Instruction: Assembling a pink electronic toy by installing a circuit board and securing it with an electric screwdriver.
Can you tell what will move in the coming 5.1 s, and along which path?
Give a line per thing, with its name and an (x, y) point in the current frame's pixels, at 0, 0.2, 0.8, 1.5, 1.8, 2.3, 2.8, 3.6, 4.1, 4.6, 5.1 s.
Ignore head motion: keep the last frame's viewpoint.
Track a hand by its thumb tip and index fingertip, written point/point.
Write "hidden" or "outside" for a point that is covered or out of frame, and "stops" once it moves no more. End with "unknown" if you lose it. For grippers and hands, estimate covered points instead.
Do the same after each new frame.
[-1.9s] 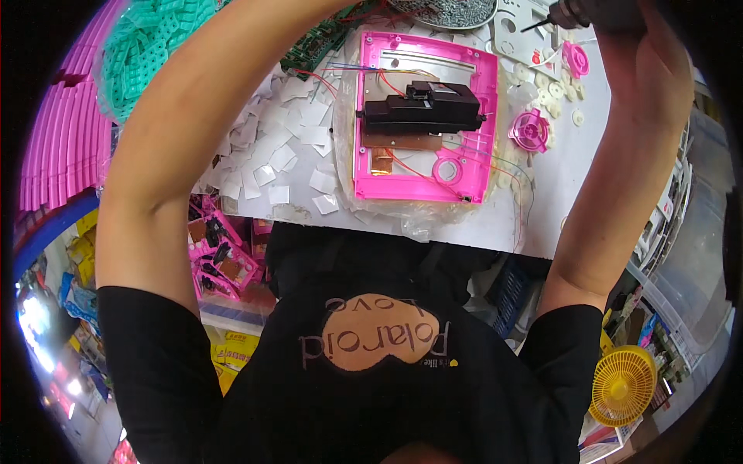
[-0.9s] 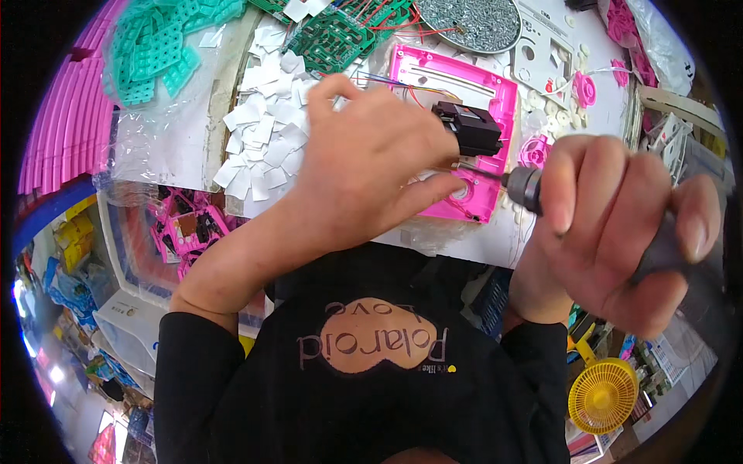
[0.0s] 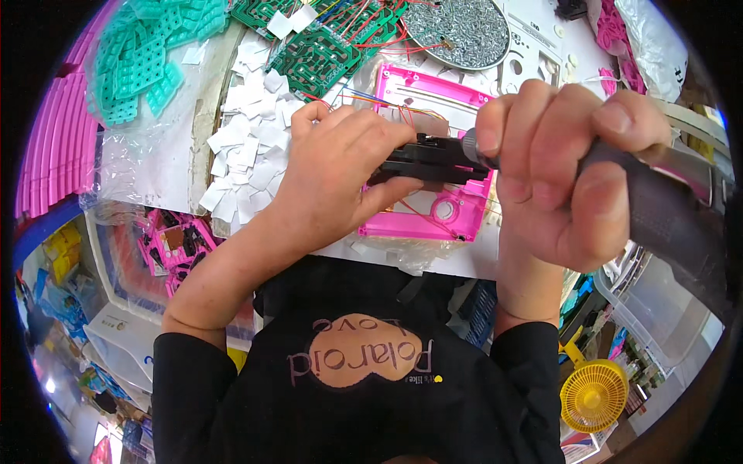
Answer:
dark electric screwdriver: (644, 203) (640, 205) (617, 205) (680, 107) (680, 107) (680, 107) (680, 107) (666, 134) (668, 237) (641, 103) (689, 136)
pink toy casing with wired board: (432, 157) (432, 157) (432, 157) (432, 157) (432, 157) (432, 157) (432, 157) (432, 157) (432, 157) (432, 157) (467, 170)
black plastic mechanism: (427, 160) (428, 162) (427, 169) (434, 163) (461, 107) (447, 101) (449, 100) (449, 100) (449, 100) (466, 106) (472, 133)
round pink knob: (607, 81) (607, 81) (607, 81) (607, 81) (607, 81) (607, 81) (607, 81) (607, 81) (607, 81) (599, 69) (597, 67)
left hand: (410, 188)/(410, 140) (413, 188)/(410, 143) (408, 191)/(410, 150) (407, 187)/(416, 126) (415, 173)/(390, 85) (415, 162)/(427, 96) (468, 27)/(460, 24) (502, 67)/(480, 52) (465, 178)/(470, 167) (452, 122)/(460, 106) (425, 160)/(458, 78)
right hand: (600, 222)/(606, 129) (580, 205)/(581, 96) (522, 196)/(534, 98) (462, 184)/(473, 146) (488, 106)/(483, 108) (466, 124)/(472, 93) unknown

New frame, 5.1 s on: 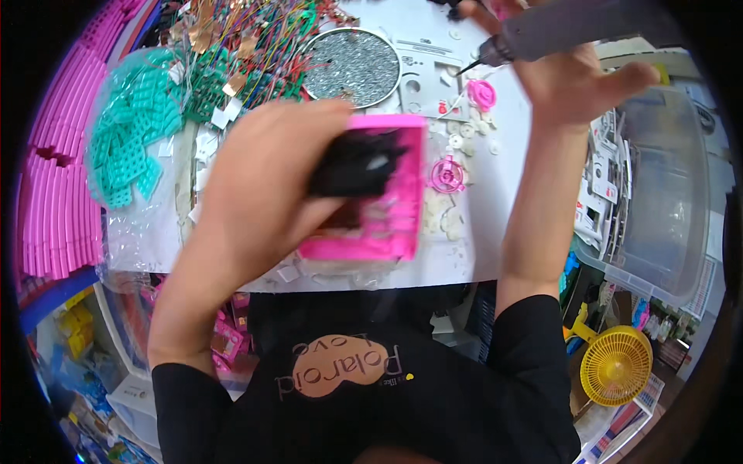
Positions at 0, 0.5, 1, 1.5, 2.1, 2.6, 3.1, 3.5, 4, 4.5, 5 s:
pink toy casing with wired board: (366, 191) (180, 354) hidden hidden hidden hidden hidden hidden hidden hidden hidden
round pink knob: (518, 57) (520, 55) (521, 120) (387, 199) (389, 190) (388, 200) (375, 196) stops
pink toy casing with keypad holes: hidden hidden hidden hidden hidden hidden (90, 221) (368, 245) (347, 192) (374, 231) (349, 225)
white printed faceplate: hidden hidden hidden hidden hidden hidden hidden hidden (599, 108) (514, 271) (328, 224)
left hand: (332, 193)/(331, 128) (168, 336)/(163, 314) (268, 337)/(265, 312) (365, 254)/(383, 228) (371, 257)/(383, 218) unknown
right hand: (563, 16)/outside (524, 59)/(528, 51) (524, 112)/(533, 124) (397, 181)/(409, 179) (402, 221)/(396, 205) (403, 226)/(396, 208) (376, 252)/(383, 217) (409, 299)/(373, 232) (600, 122)/(608, 110) (560, 246)/(573, 241) (375, 260)/(368, 180)

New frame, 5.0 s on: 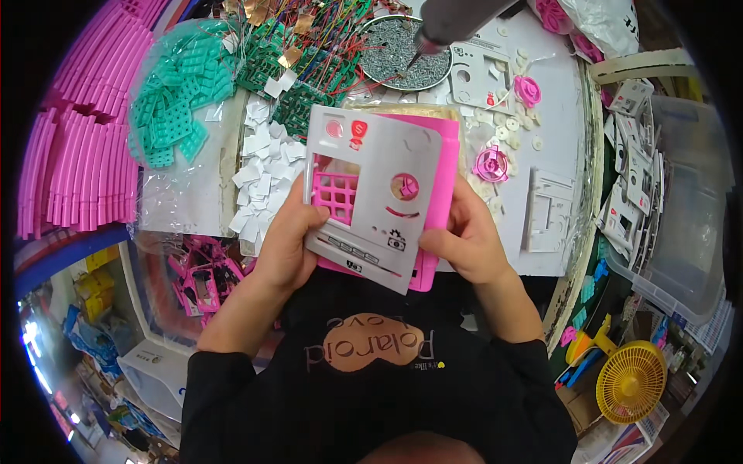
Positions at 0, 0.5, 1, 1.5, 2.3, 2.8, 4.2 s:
pink toy casing with keypad holes: (392, 200) (404, 169) (384, 180) (363, 182) (341, 186) (334, 192) (348, 177)
white printed faceplate: (371, 197) (347, 207) (350, 210) (348, 207) (322, 215) (318, 214) (343, 195)
left hand: (322, 216)/(333, 160) (294, 231)/(270, 142) (313, 224)/(295, 144) (312, 239)/(289, 161) (287, 232)/(262, 161) (278, 240)/(251, 165) (242, 105)/(294, 115)
right hand: (417, 234)/(413, 156) (436, 204)/(422, 153) (402, 223)/(399, 158) (380, 236)/(387, 160) (358, 252)/(363, 161) (361, 244)/(360, 163) (389, 255)/(388, 201)

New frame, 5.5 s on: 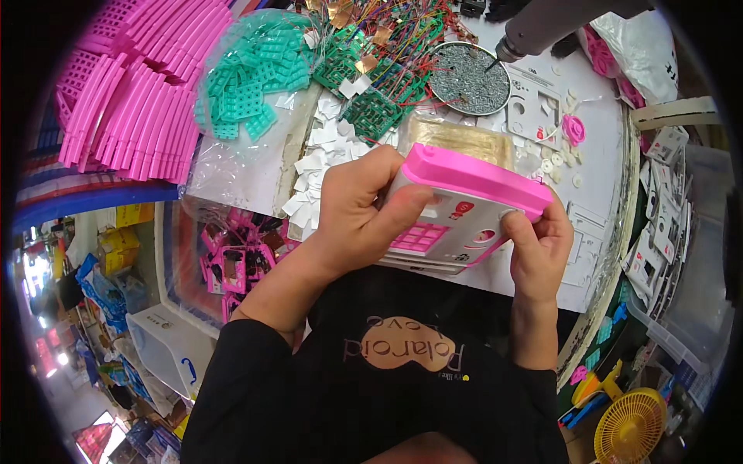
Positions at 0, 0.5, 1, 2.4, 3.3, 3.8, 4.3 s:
dark electric screwdriver: (551, 19) (551, 19) (551, 19) (551, 19) (551, 19) (583, 66) (604, 112)
pink toy casing with keypad holes: (464, 206) (468, 176) (460, 180) stops
white printed faceplate: (447, 227) (462, 190) (452, 202) (441, 209) stops
small white plastic gear: hidden hidden hidden (495, 218) (480, 201) (473, 193) (474, 198)
left hand: (428, 194)/(423, 186) (403, 197)/(424, 188) (395, 226)/(425, 214) (488, 228)/(482, 243) (425, 174)/(421, 168) (470, 72)/(464, 73) (497, 129)/(490, 125)
right hand: (504, 219)/(509, 188) (515, 210)/(511, 192) (485, 242)/(483, 214) (493, 241)/(505, 225) (482, 192)/(489, 192) (484, 191)/(502, 170) (667, 95)/(623, 37)

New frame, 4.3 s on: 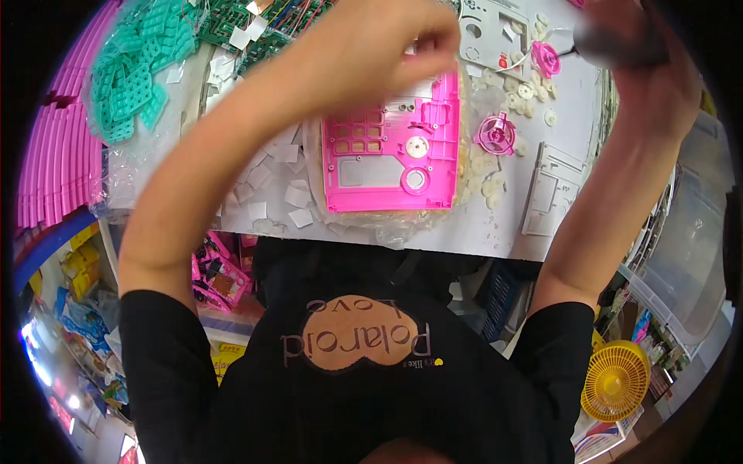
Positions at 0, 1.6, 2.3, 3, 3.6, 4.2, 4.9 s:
dark electric screwdriver: (621, 44) (596, 143) (647, 55) (653, 36) stops
teal rubber keypad: hidden hidden (145, 109) (269, 136) (354, 201) (356, 126) (341, 133)
brown and green wired circuit board: (269, 61) (269, 61) (269, 61) (269, 61) (269, 61) (274, 61) (246, 21)
left hand: (442, 55)/(432, 51) (397, 167)/(410, 137) (149, 97)/(142, 95) (233, 113)/(264, 105) (301, 181)/(320, 184) (259, 62)/(242, 46) (234, 37)/(207, 7)

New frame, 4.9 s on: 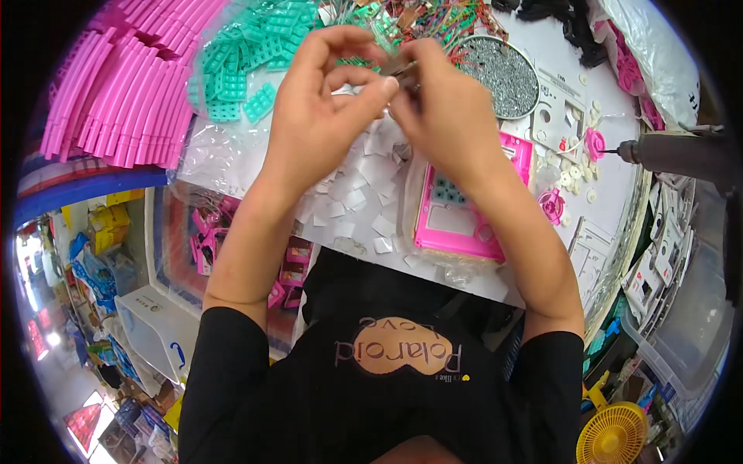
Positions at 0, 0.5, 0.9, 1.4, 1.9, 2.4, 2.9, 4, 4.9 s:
brown and green wired circuit board: (392, 67) (381, 93) (369, 130) (353, 151) (368, 149) (401, 272) (467, 203) (457, 177) (469, 173)
left hand: (387, 79)/(365, 40) (384, 120)/(385, 97) (359, 162)/(374, 124) (344, 172)/(368, 121) (351, 171)/(379, 132) (384, 283)/(407, 273) (425, 258)/(445, 225) (428, 251)/(445, 197) (436, 244)/(452, 199)
right hand: (396, 94)/(413, 50) (436, 114)/(431, 94) (441, 105)/(421, 115) (391, 158)/(401, 181) (467, 146)/(448, 148) (555, 359)/(565, 317) (477, 192)/(472, 170) (468, 204)/(474, 163) (480, 205)/(479, 154)

